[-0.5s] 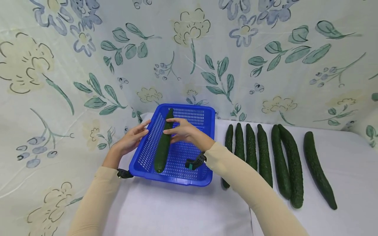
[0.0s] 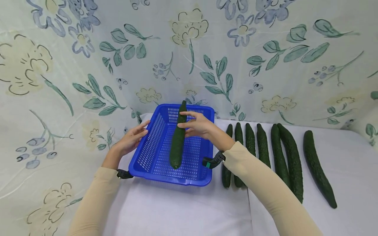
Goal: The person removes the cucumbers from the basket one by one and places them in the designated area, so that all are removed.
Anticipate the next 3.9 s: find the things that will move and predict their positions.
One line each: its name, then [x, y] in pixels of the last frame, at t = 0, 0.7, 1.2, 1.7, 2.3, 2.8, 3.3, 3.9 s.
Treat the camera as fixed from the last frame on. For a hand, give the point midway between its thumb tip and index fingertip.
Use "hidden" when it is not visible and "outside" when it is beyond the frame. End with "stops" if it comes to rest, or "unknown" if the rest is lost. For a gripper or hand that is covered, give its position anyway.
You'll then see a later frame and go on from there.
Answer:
dark green cucumber: [179, 136] [211, 134] [231, 138] [243, 141] [261, 143] [270, 145] [280, 147] hidden
right hand: [182, 119] [212, 115] [230, 120] [242, 124] [262, 126] [272, 127] [282, 129] unknown

